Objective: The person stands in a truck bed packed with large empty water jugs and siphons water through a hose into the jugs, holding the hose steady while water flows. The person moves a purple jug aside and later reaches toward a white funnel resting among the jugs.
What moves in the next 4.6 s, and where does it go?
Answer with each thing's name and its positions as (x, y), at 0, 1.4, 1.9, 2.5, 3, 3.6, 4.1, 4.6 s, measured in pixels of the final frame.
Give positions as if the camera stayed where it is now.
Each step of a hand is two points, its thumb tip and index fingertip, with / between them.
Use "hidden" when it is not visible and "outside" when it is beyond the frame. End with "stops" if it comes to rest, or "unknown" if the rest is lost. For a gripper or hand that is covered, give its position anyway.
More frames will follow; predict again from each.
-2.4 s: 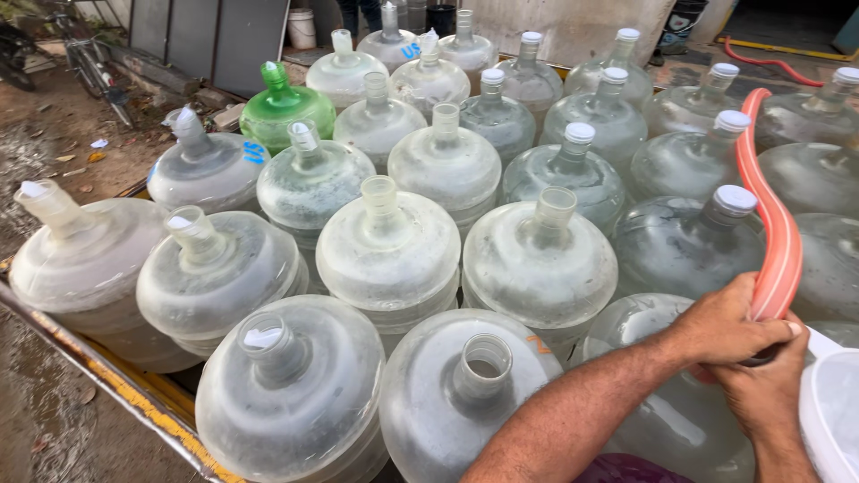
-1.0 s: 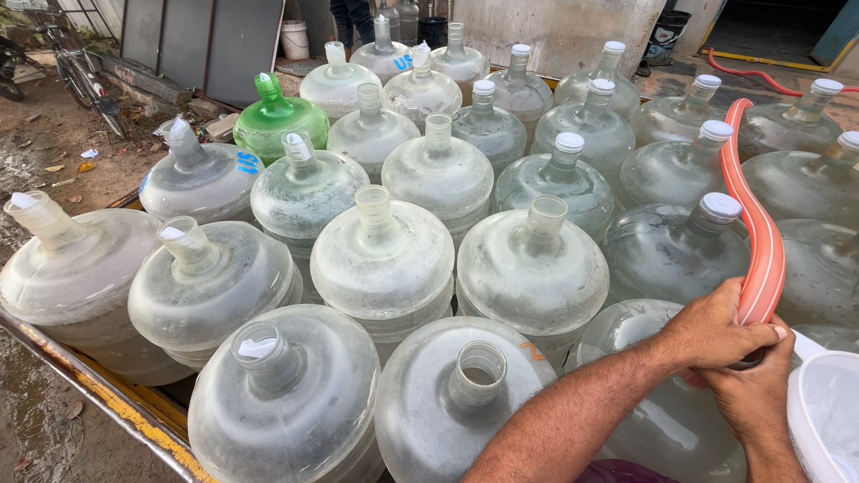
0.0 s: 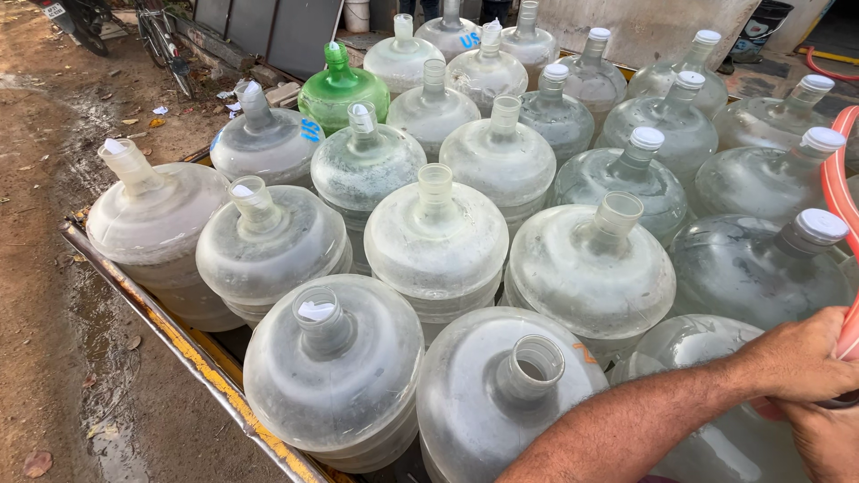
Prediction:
orange hose with white stripes: (843, 208) outside outside outside outside outside outside outside
left hand: outside/(854, 325) outside outside (854, 390)/outside outside (839, 391)/outside (833, 380)/outside outside
right hand: (766, 377)/(771, 372) (759, 382)/(849, 350) (775, 386)/outside (786, 400)/outside (773, 398)/outside (775, 393)/outside (771, 390)/outside (770, 388)/outside

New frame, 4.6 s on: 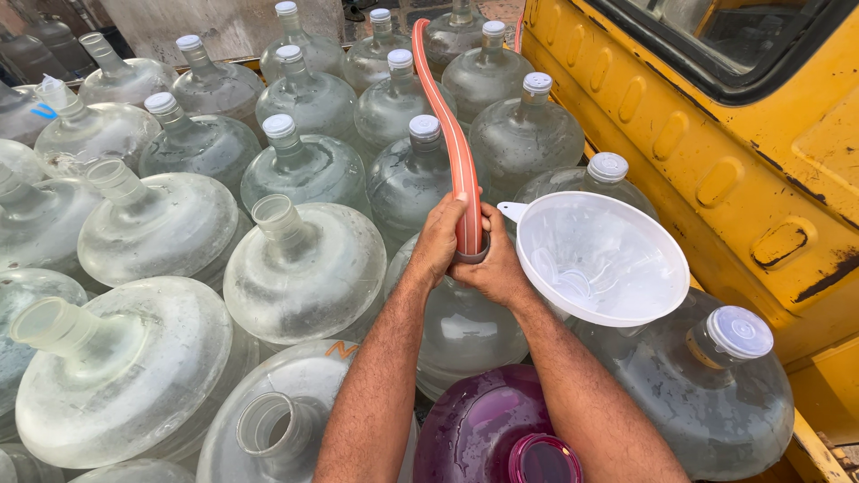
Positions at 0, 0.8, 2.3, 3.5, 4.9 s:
left hand: (463, 196)/(480, 190) (461, 215)/(475, 193) (453, 183)/(483, 192) (467, 197)/(478, 194) unknown

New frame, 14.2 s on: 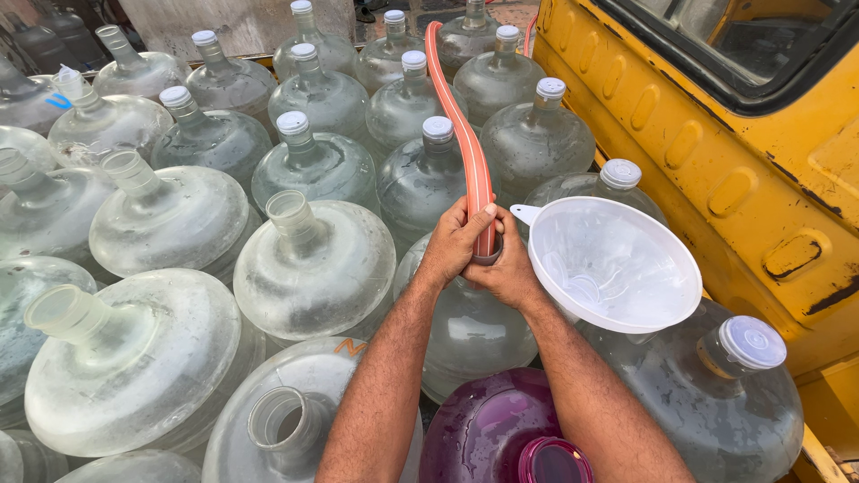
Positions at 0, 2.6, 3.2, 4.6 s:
right hand: (460, 269)/(487, 209) (447, 264)/(466, 224) (441, 267)/(460, 231) (453, 253)/(474, 203)

